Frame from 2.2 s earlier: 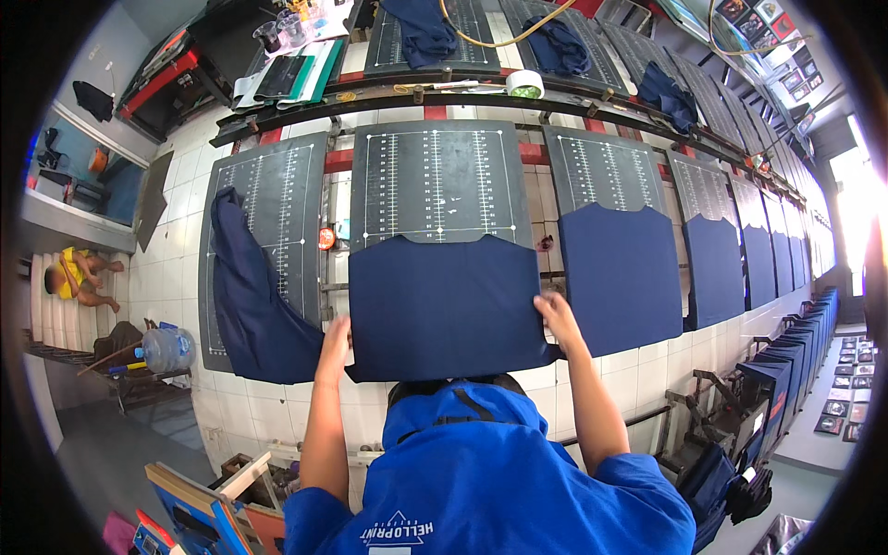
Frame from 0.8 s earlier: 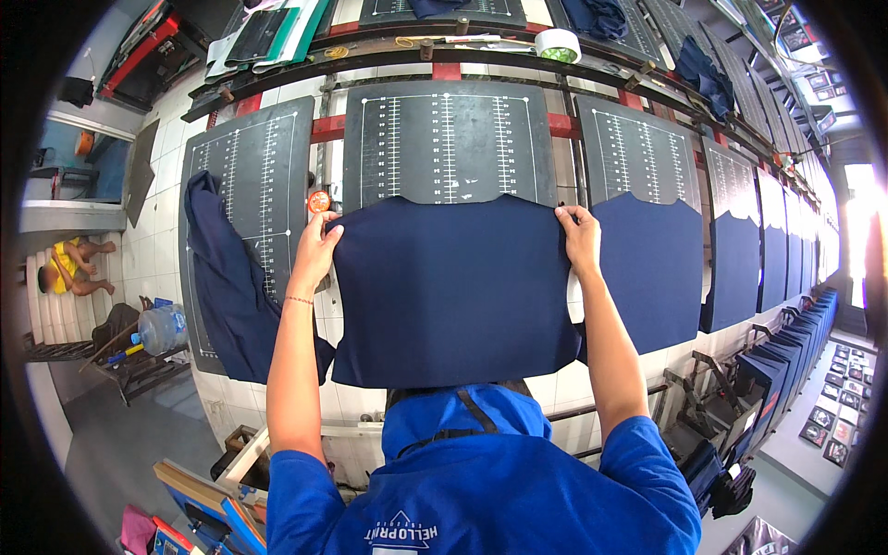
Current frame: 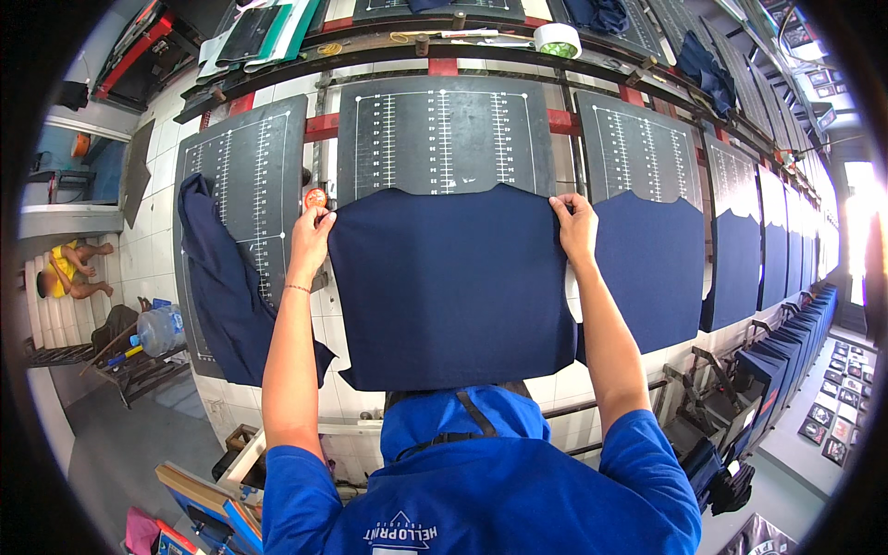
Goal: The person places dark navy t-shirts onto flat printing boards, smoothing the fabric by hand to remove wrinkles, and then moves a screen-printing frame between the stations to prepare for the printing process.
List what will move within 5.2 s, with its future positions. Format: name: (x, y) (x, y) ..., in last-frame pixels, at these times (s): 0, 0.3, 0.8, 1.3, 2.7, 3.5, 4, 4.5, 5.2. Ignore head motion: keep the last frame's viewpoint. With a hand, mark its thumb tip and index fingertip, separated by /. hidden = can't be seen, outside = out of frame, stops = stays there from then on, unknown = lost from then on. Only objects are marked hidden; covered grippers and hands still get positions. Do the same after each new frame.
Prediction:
left hand: (331, 215)/(328, 215) (395, 225)/(381, 197) (344, 343)/(335, 351) (320, 338)/(318, 341) (344, 354)/(357, 350) (340, 370)/(352, 372) (353, 400)/(361, 399) (353, 405)/(342, 394) (426, 251)/(396, 220)
right hand: (553, 201)/(559, 200) (502, 220)/(512, 191) (564, 328)/(558, 330) (570, 322)/(567, 328) (581, 342)/(565, 339) (431, 388)/(410, 347) (394, 393)/(374, 352) (332, 336)/(328, 284) (468, 383)/(451, 343)

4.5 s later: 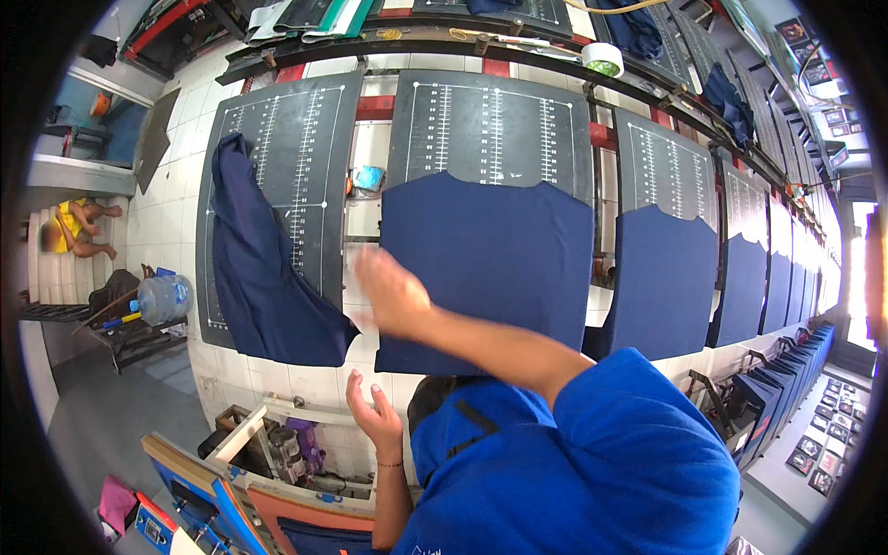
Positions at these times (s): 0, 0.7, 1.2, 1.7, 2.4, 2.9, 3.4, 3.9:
navy t-shirt panel: (264, 271) (264, 271) (264, 271) (264, 271) (264, 271) (264, 271) (252, 280) (258, 248)
left hand: (372, 388)/(361, 376) (466, 238)/(440, 205) (503, 219)/(485, 183) (529, 352)/(526, 313) (483, 296)/(459, 263) (294, 369)/(278, 372) (259, 379)/(261, 379) (241, 326)/(225, 293)
right hand: (358, 315)/(361, 262) (492, 374)/(480, 332) (523, 358)/(539, 316) (551, 236)/(577, 207) (525, 268)/(559, 234) (371, 362)/(359, 321) (267, 361)/(283, 359) (312, 291)/(319, 289)

